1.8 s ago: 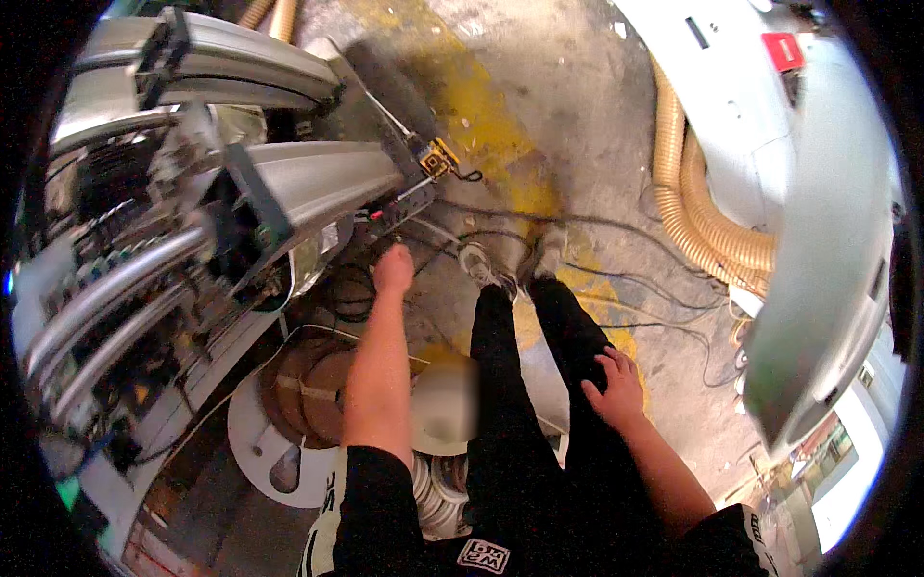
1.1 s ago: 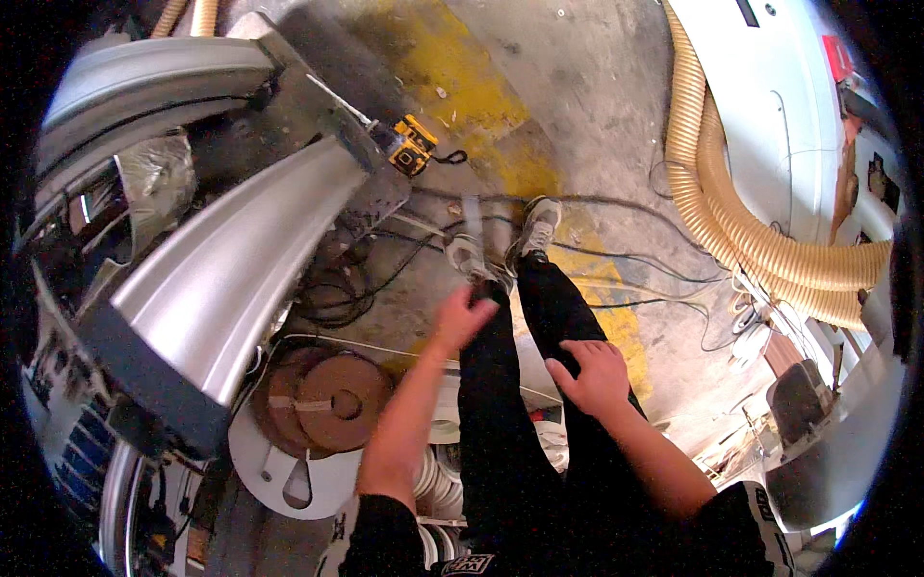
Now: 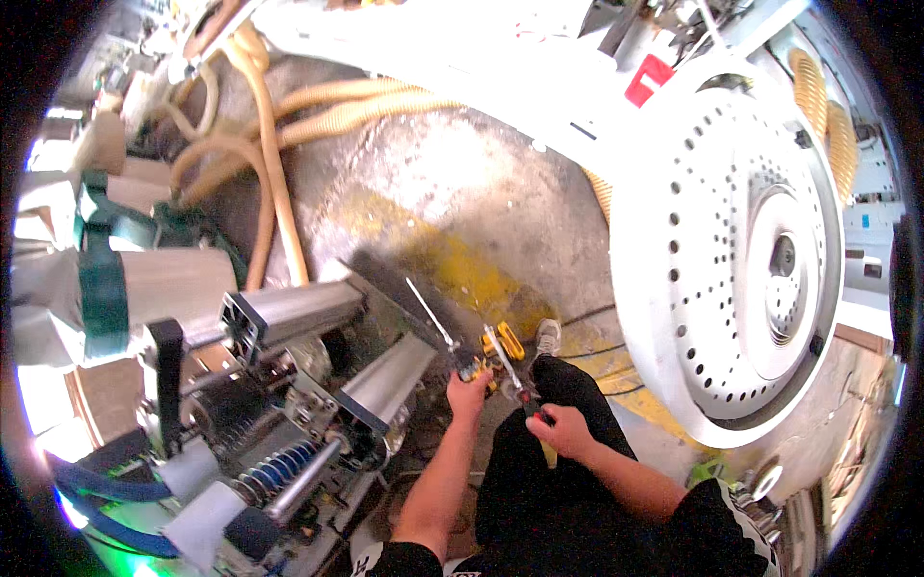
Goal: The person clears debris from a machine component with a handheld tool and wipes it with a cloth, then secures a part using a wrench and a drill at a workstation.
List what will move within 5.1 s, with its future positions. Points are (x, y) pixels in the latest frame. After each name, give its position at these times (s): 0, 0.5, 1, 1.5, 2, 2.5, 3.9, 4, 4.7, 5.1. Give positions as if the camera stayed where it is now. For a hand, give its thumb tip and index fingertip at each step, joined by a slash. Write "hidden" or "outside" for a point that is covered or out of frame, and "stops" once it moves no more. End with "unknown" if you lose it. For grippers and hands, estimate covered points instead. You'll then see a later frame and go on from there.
yellow and black cordless drill: (478, 361) (409, 309) (344, 104) (384, 1) outside stops
long screwdriver with red and black handle: (517, 384) (536, 226) (520, 97) (473, 56) (470, 40) (439, 43) (442, 72) (442, 72) (430, 61) (437, 67)
hammer with yellow and black handle: hidden (373, 5) (373, 5) (373, 5) (373, 5) (373, 5) outside outside (430, 6) outside
left hand: (491, 371)/(471, 370) (415, 325)/(397, 325) (332, 101)/(323, 104) (385, 9)/(372, 14) outside/(371, 1) (364, 39)/(359, 33) (380, 12)/(387, 19) (381, 14)/(388, 20) (398, 24)/(403, 27) (375, 12)/(381, 18)
right hand: (529, 424)/(546, 424) (543, 324)/(534, 340) (527, 177)/(521, 213) (466, 101)/(467, 122) (469, 66)/(476, 85) (437, 74)/(442, 94) (423, 87)/(435, 101) (424, 88)/(436, 101) (407, 72)/(416, 88) (416, 76)/(423, 97)

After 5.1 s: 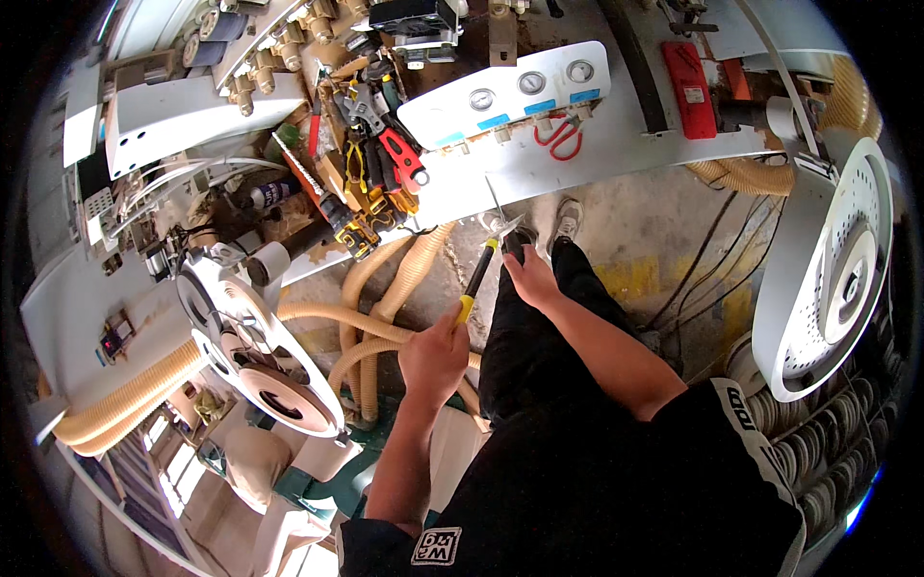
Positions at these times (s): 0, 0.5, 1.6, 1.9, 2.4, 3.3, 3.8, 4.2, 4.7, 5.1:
long screwdriver with red and black handle: (507, 226) (502, 226) (504, 220) (508, 223) (514, 226) (506, 220) (510, 229) (525, 205) (511, 229) (512, 228)
hammer with yellow and black handle: (479, 271) (473, 232) (483, 227) (469, 221) (485, 268) (455, 229) (483, 274) (501, 249) (467, 224) (490, 271)
left hand: (464, 324)/(459, 303) (470, 279)/(466, 262) (477, 273)/(471, 258) (458, 263)/(452, 245) (465, 308)/(465, 290) (445, 260)/(442, 246) (462, 316)/(462, 297) (491, 299)/(489, 278) (456, 263)/(451, 247) (470, 319)/(466, 301)
right hand: (506, 257)/(522, 254) (500, 253)/(505, 263) (515, 238)/(512, 250) (526, 239)/(515, 252) (532, 239)/(523, 251) (519, 237)/(515, 249) (525, 240)/(520, 256) (538, 217)/(532, 235) (525, 242)/(525, 259) (526, 242)/(522, 261)

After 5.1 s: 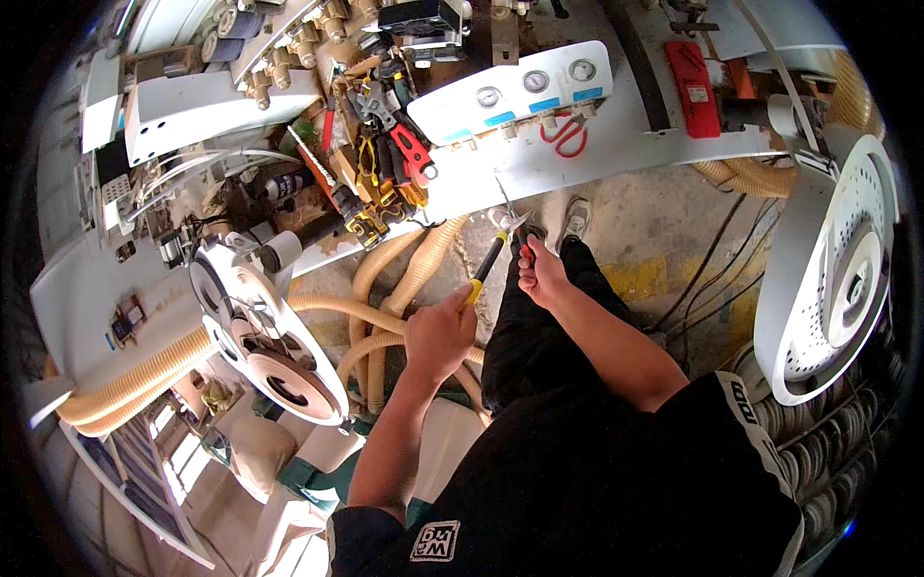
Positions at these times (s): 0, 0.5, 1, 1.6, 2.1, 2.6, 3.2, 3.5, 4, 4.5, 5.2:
long screwdriver with red and black handle: (517, 224) (510, 223) (515, 226) (512, 224) (516, 222) (511, 222) (509, 221) (513, 222) (516, 224) (556, 239) (582, 236)
hammer with yellow and black handle: (489, 260) (474, 217) (486, 262) (474, 227) (489, 246) (472, 219) (474, 215) (487, 259) (486, 249) (471, 212) (508, 265)
left hand: (471, 307)/(468, 291) (469, 244)/(466, 236) (470, 310)/(469, 291) (464, 264)/(461, 248) (476, 284)/(474, 268) (460, 254)/(458, 240) (472, 254)/(468, 243) (472, 295)/(473, 279) (474, 289)/(472, 276) (463, 247)/(461, 232) (499, 330)/(501, 323)
right hand: (530, 238)/(527, 256) (525, 238)/(518, 257) (533, 239)/(520, 256) (526, 235)/(523, 252) (534, 233)/(527, 250) (527, 237)/(516, 254) (521, 234)/(518, 250) (527, 233)/(522, 249) (524, 235)/(524, 246) (570, 272)/(585, 259) (593, 277)/(596, 262)

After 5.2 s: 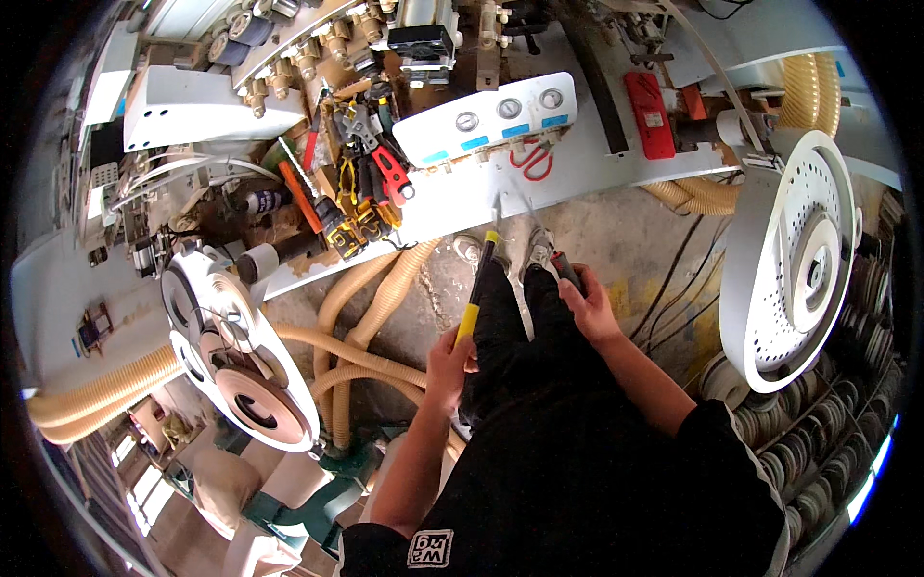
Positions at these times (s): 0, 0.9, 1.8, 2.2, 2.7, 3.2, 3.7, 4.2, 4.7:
long screwdriver with red and black handle: (550, 247) (488, 283) (426, 286) (399, 177) hidden hidden hidden hidden hidden
hammer with yellow and black handle: (481, 277) (383, 312) (364, 333) (347, 341) (352, 346) (379, 334) (383, 334) (342, 226) (344, 189)
screwdriver with gray and yellow handle and wrapped tip: hidden hidden (335, 123) (335, 123) (335, 123) (348, 107) (343, 105) (396, 172) (445, 205)
left hand: (474, 339)/(475, 334) (462, 349)/(474, 333) (430, 343)/(434, 332) (398, 354)/(401, 352) (394, 355)/(397, 352) (412, 355)/(415, 353) (412, 352)/(415, 352) (364, 265)/(363, 269) (353, 229)/(355, 227)
right hand: (562, 283)/(564, 271) (489, 293)/(486, 300) (432, 326)/(440, 317) (393, 200)/(419, 197) (357, 145)/(367, 136) (360, 123)/(369, 105) (348, 118)/(363, 106) (411, 194)/(420, 178) (473, 226)/(463, 220)

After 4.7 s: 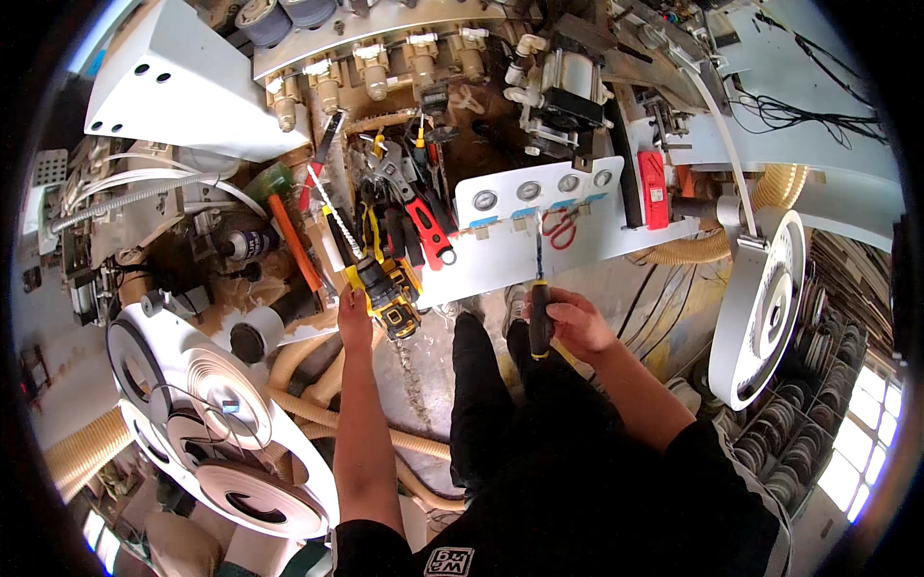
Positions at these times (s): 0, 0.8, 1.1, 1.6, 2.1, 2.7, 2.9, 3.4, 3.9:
screwdriver with gray and yellow handle and wrapped tip: (540, 288) (638, 370) (706, 374) (773, 333) (795, 331) (801, 308) (792, 311) (762, 325) (765, 318)
small white cloth with dark print: hidden hidden hidden hidden hidden (780, 216) (780, 216) (754, 202) (781, 230)
left hand: (357, 290)/(354, 286) (628, 405)/(621, 387) (697, 405)/(687, 388) (764, 359)/(753, 350) (789, 349)/(780, 342) (795, 325)/(791, 321) (787, 326)/(782, 325) (763, 335)/(759, 341) (766, 329)/(759, 335)
right hand: (551, 307)/(528, 297) (634, 391)/(627, 372) (711, 401)/(711, 388) (758, 400)/(757, 396) (777, 366)/(771, 368) (777, 319)/(774, 318) (773, 284)/(769, 282) (736, 193)/(735, 182) (760, 224)/(757, 225)

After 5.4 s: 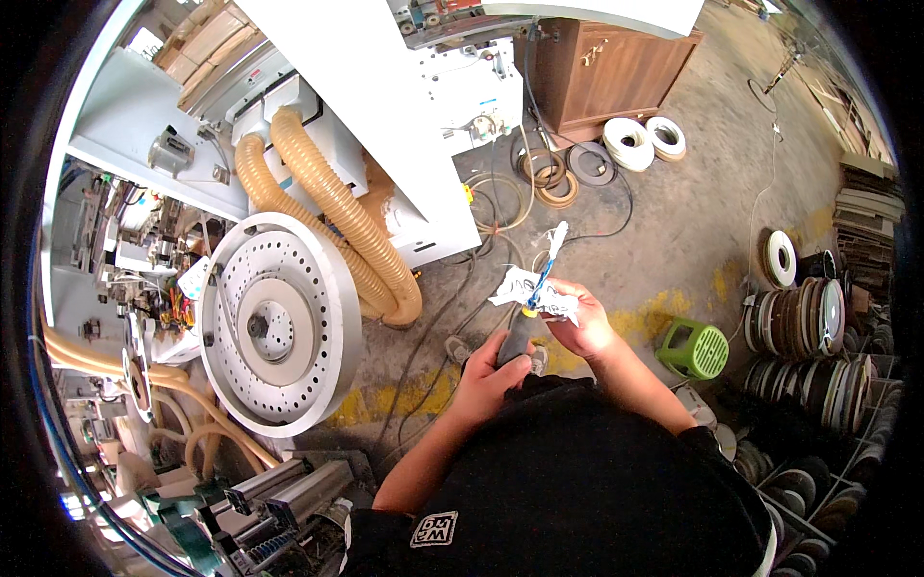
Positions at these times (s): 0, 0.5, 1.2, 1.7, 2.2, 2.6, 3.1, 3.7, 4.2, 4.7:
screwdriver with gray and yellow handle and wrapped tip: (528, 313) (540, 319) (526, 302) (531, 306) (544, 316) (542, 322) (498, 331) (516, 318) (526, 316) (534, 321)
small white cloth with dark print: (534, 294) (535, 302) (520, 276) (534, 285) (565, 268) (572, 267) (665, 205) (559, 277) (553, 311) (570, 332)
left hand: (528, 360)/(527, 345) (527, 364)/(539, 359) (532, 345)/(512, 329) (536, 354)/(540, 340) (537, 352)/(519, 331) (540, 371)/(534, 357) (509, 371)/(507, 364) (518, 359)/(513, 345) (523, 356)/(514, 344) (532, 367)/(523, 350)
right hand: (551, 296)/(530, 290) (550, 316)/(524, 306) (531, 288)/(517, 289) (537, 297)/(518, 296) (559, 278)/(545, 278) (568, 273)/(557, 276) (658, 211)/(649, 213) (552, 285)/(544, 280) (554, 308)/(542, 305) (547, 312)/(526, 311)

